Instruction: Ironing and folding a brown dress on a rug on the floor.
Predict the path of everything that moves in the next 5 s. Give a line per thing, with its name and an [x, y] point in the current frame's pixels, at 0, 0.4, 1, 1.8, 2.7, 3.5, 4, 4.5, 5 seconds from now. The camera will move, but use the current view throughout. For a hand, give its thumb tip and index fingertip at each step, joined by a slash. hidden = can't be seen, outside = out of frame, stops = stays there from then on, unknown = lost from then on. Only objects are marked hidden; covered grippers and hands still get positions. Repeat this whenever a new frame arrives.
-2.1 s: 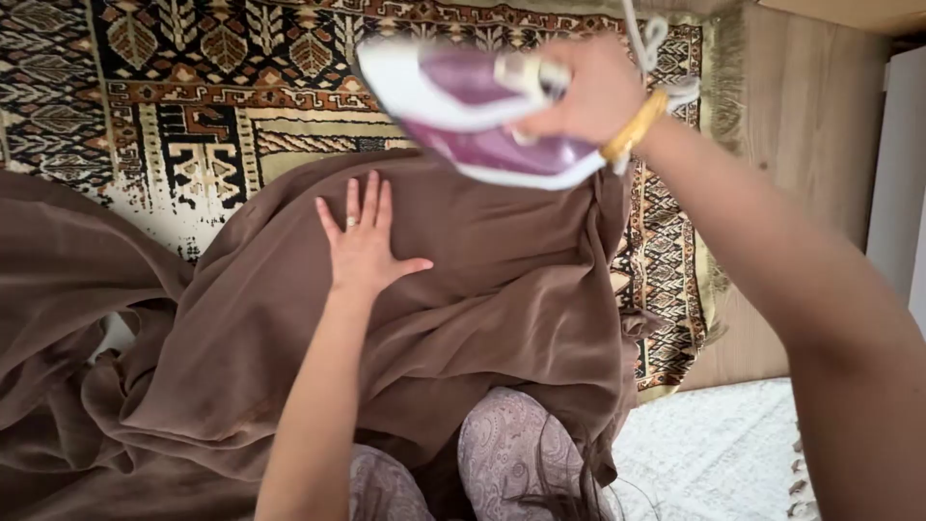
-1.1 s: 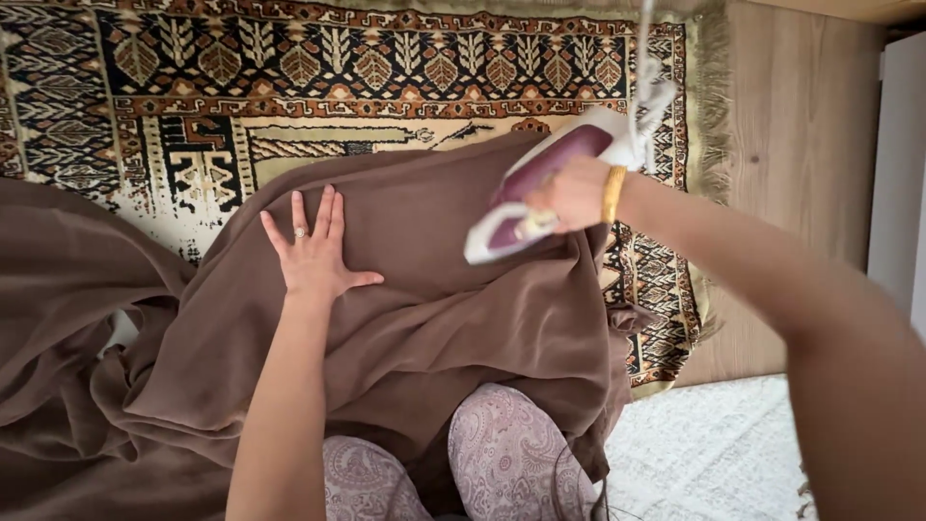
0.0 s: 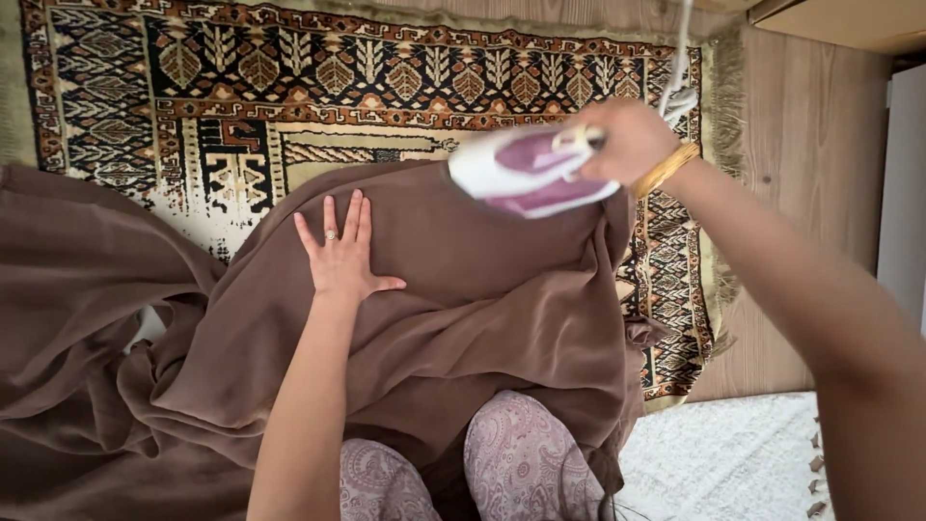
purple and white steam iron: [538, 171] [430, 53] [405, 39] [428, 28] stops
brown dress: [398, 326] [398, 326] [333, 321] [420, 375] [494, 407] [498, 478] [453, 377] [425, 252] [422, 244]
left hand: [399, 291]/[361, 197] [390, 264]/[349, 206] [234, 295]/[216, 269] [134, 338]/[85, 305] [20, 428]/outside [227, 446]/[241, 391] [136, 298]/[134, 280] [49, 140]/[44, 118] [334, 311]/[333, 284]
right hand: [573, 174]/[561, 138] [469, 65]/outside [441, 55]/[456, 7] [710, 149]/[704, 116] unknown

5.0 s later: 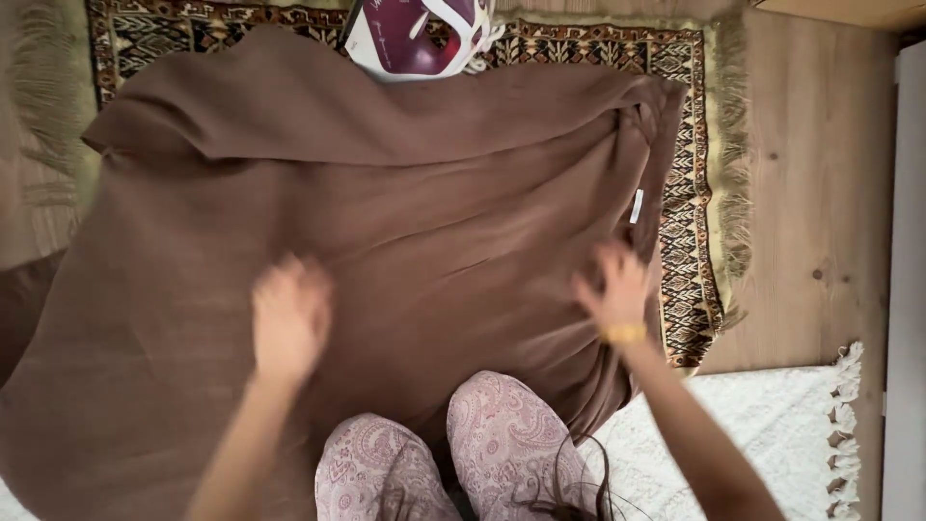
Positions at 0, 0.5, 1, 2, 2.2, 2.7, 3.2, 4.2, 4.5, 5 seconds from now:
purple and white steam iron: [417, 35] [417, 35] [417, 35] [417, 35] [391, 63] [393, 64] [424, 126] [482, 245] [482, 213] [479, 239]
brown dress: [398, 239] [399, 281] [388, 276] [354, 289] stops
left hand: [316, 301]/[313, 276] [319, 478]/[323, 466] [300, 474]/[305, 476] [322, 199]/[315, 172] [331, 206]/[330, 184] [337, 221]/[330, 192] [311, 236]/[310, 200] [183, 365]/[141, 360] [181, 355]/[142, 348] [239, 336]/[204, 305]
right hand: [577, 281]/[598, 247] [597, 395]/[602, 390] [614, 409]/[613, 386] [446, 68]/[463, 27] [414, 74]/[431, 35] [405, 50]/[426, 31] unknown

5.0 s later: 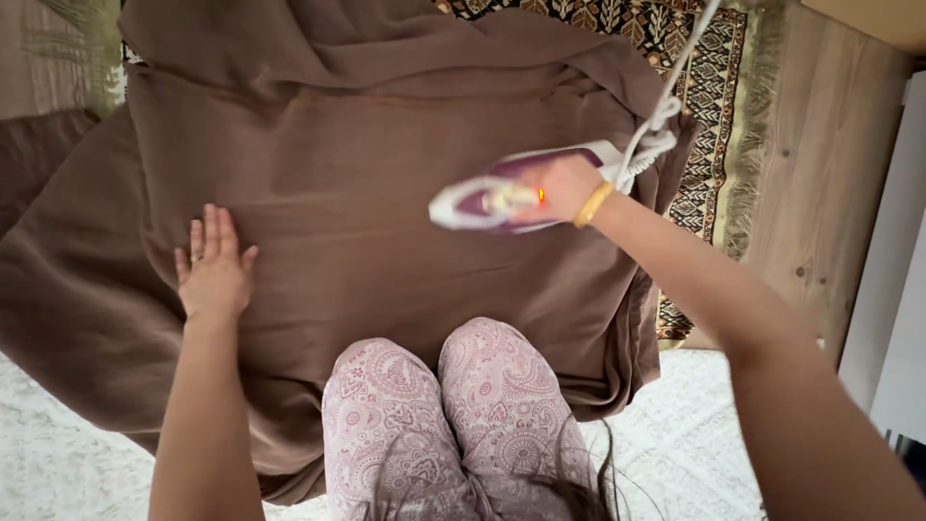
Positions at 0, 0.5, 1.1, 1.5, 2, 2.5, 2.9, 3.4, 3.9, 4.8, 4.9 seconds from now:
purple and white steam iron: [524, 191] [500, 206] [500, 192] [567, 187] [461, 198] [522, 199] [512, 252] [449, 232] [403, 209] stops
brown dress: [369, 217] [369, 217] [369, 217] [369, 217] [369, 217] [369, 217] [369, 217] [369, 217] [369, 217] [337, 236] [342, 242]
left hand: [255, 247]/[220, 206] [273, 275]/[202, 207] [346, 238]/[321, 189] [327, 271]/[294, 185] [320, 280]/[259, 186] [318, 282]/[256, 187] [307, 286]/[248, 189] [258, 263]/[214, 203] [198, 257]/[141, 216] [25, 283]/outside [58, 244]/outside
right hand: [519, 224]/[528, 191] [497, 257]/[499, 225] [492, 204]/[508, 171] [565, 214]/[579, 180] [447, 230]/[463, 198] [515, 240]/[522, 208] [524, 303]/[521, 277] [441, 261]/[455, 232] [377, 196]/[415, 176] [405, 252]/[410, 214] [400, 249]/[406, 211]

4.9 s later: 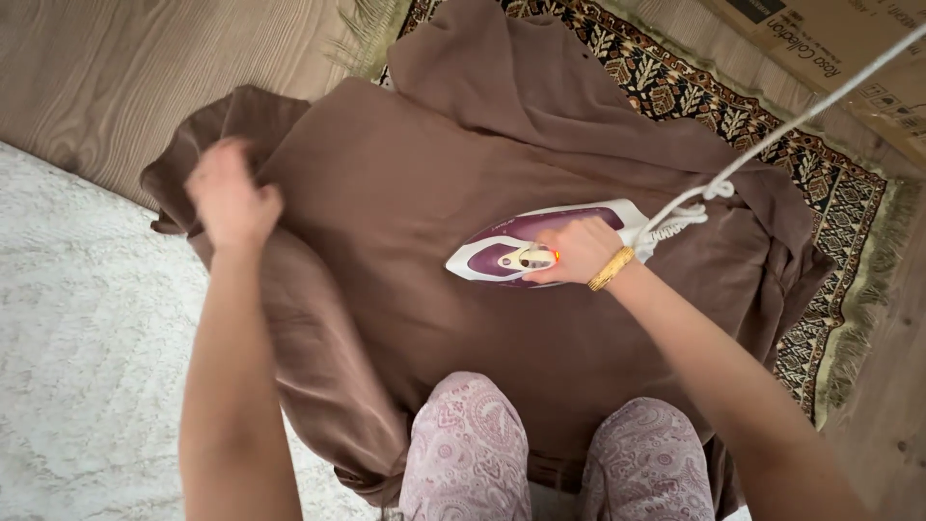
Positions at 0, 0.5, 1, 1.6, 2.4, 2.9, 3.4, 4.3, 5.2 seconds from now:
purple and white steam iron: [538, 245] [524, 230] [513, 233] [541, 256] [498, 282] [521, 285] [530, 308] [606, 295] [726, 306]
left hand: [267, 182]/[240, 142] [358, 139]/[358, 117] [387, 232]/[374, 189] [412, 350]/[357, 275] [404, 358]/[366, 271] [391, 359]/[355, 273] [397, 338]/[347, 272] [471, 275]/[468, 214] [452, 217]/[428, 192]
right hand: [530, 279]/[544, 247] [508, 215]/[542, 204] [497, 241]/[523, 218] [522, 269]/[539, 240] [475, 292]/[493, 261] [503, 302]/[517, 268] [510, 340]/[523, 304] [586, 315]/[604, 286] [709, 349]/[718, 322]

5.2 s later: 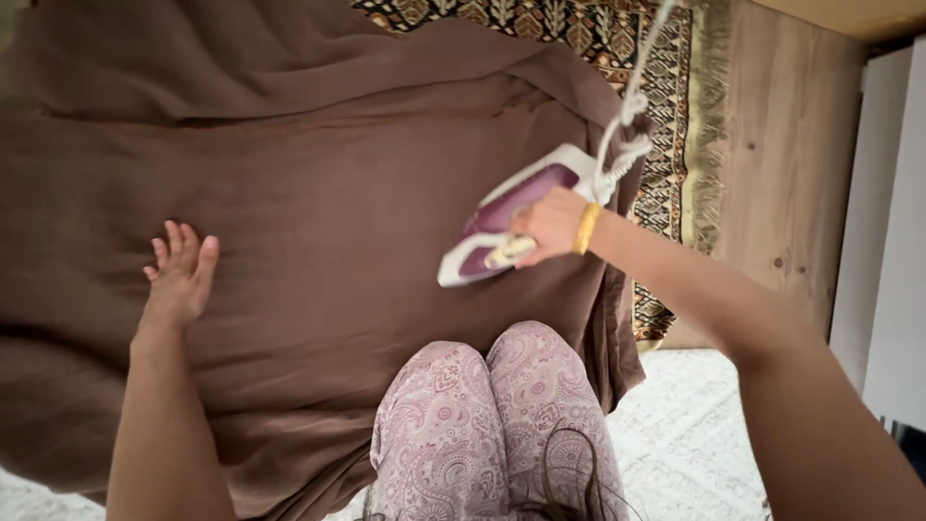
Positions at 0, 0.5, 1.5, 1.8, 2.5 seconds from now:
purple and white steam iron: [521, 217] [523, 152] outside outside outside
left hand: [211, 242]/[183, 223] [213, 239]/[182, 220] [222, 261]/[181, 215] [218, 259]/[177, 214] [217, 255]/[177, 210]
right hand: [519, 265]/[522, 234] [524, 192]/[515, 166] outside outside outside

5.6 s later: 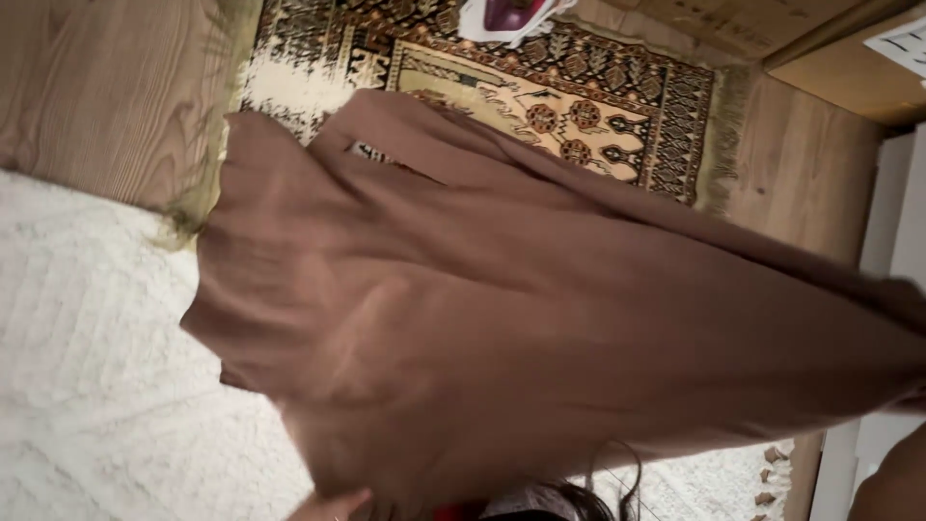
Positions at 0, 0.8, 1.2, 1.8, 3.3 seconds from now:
brown dress: [499, 311] [461, 298] [444, 293] [435, 286] [481, 253]
left hand: [357, 475]/[360, 473] [318, 399]/[329, 416] [255, 418]/[245, 412] [363, 165]/[371, 170] [272, 130]/[275, 127]
right hand: [886, 317]/[886, 304] [421, 197]/[417, 166] [413, 171]/[417, 154] [453, 261]/[455, 252] [459, 205]/[431, 174]

